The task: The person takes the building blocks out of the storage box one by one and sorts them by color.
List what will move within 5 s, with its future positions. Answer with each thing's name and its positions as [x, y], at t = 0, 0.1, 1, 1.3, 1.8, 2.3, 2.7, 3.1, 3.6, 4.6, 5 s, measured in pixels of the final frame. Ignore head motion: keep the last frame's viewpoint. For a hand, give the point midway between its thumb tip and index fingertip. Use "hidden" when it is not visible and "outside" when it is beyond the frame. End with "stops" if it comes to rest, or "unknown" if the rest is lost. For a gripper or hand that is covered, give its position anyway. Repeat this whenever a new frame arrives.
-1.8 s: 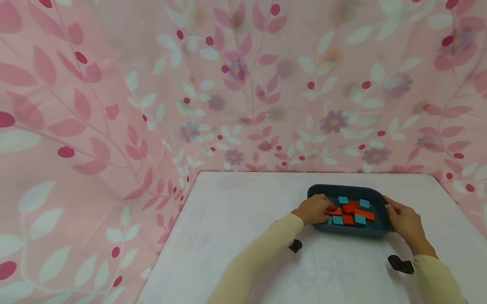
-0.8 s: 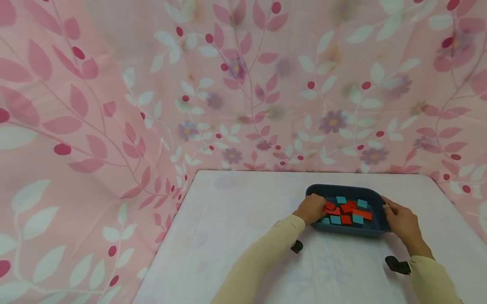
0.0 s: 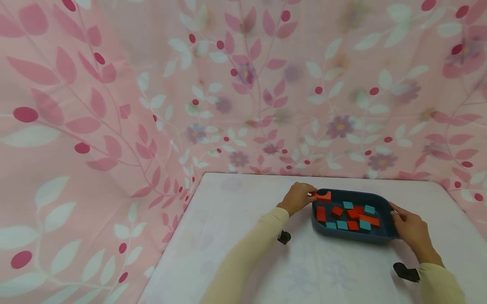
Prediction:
red arch block: [323, 196] [318, 195] [283, 205] stops
red rectangular block: [321, 214] [321, 214] [321, 214] [321, 214] [321, 214] [321, 214] [321, 214] hidden hidden hidden [321, 198]
left hand: [317, 195] [311, 193] [278, 202] [276, 203] [276, 203] [306, 193] [331, 207] [328, 220] [327, 217] [331, 215] [323, 194]

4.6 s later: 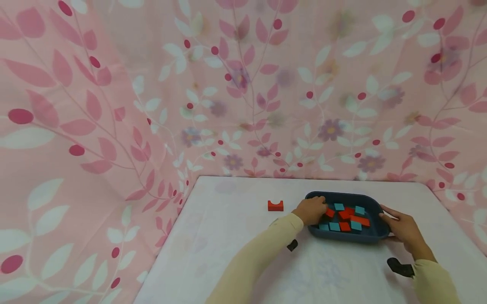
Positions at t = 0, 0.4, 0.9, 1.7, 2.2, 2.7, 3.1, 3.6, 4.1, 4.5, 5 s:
red rectangular block: hidden [313, 198] [275, 188] [259, 201] [262, 207] stops
left hand: [324, 215] [315, 195] [277, 190] [260, 201] [264, 209] [267, 212] [267, 210] [281, 199] [312, 197] [326, 204] [335, 213]

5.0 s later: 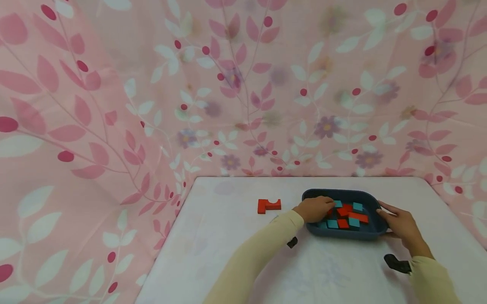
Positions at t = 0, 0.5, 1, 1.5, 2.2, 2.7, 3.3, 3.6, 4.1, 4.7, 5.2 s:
red cube block: hidden hidden hidden [311, 196] [269, 188] [253, 196] [253, 203] stops
left hand: [332, 211] [330, 215] [326, 214] [310, 199] [269, 192] [252, 200] [253, 206] [255, 206] [257, 204] [283, 190] [327, 197]

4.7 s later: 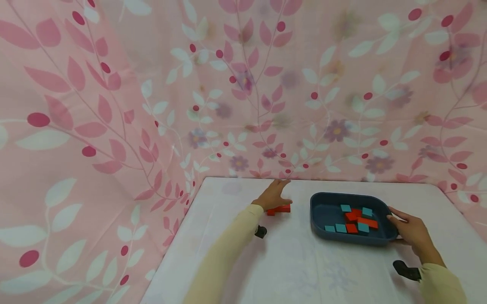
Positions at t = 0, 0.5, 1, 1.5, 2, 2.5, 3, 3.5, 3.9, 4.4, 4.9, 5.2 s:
red cube block: [351, 217] [351, 217] hidden hidden hidden [345, 224] [342, 217] [320, 199] [297, 193] [269, 193] [251, 198] [252, 204]
left hand: [291, 193] [336, 200] [366, 223] [348, 228] [344, 228] [344, 227] [342, 220] [320, 200] [297, 194] [268, 194] [251, 199] [252, 205]

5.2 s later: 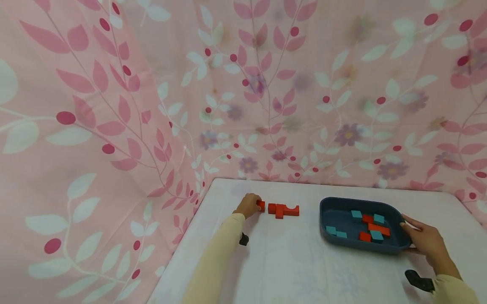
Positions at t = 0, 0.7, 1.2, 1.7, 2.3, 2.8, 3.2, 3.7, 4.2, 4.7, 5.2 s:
red cube block: [364, 237] [364, 237] [364, 237] [364, 237] [364, 237] [364, 237] [366, 237] [362, 234] [340, 214] [308, 203] [284, 199]
left hand: [260, 207] [264, 209] [268, 205] [310, 199] [357, 222] [364, 236] [364, 238] [362, 236] [339, 217] [308, 204] [282, 200]

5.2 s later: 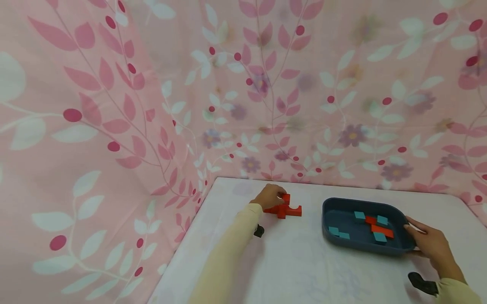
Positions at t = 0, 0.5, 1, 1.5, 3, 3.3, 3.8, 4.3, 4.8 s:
red cube block: [286, 198] [266, 198] [258, 203] [260, 206] hidden [260, 207] stops
long red flat block: [382, 231] [382, 231] [382, 231] [382, 231] [382, 231] [382, 231] [382, 231] [383, 231] [372, 230]
left hand: [285, 199] [264, 200] [256, 204] [257, 207] [296, 196] [337, 211] [381, 227] [381, 238] [366, 241]

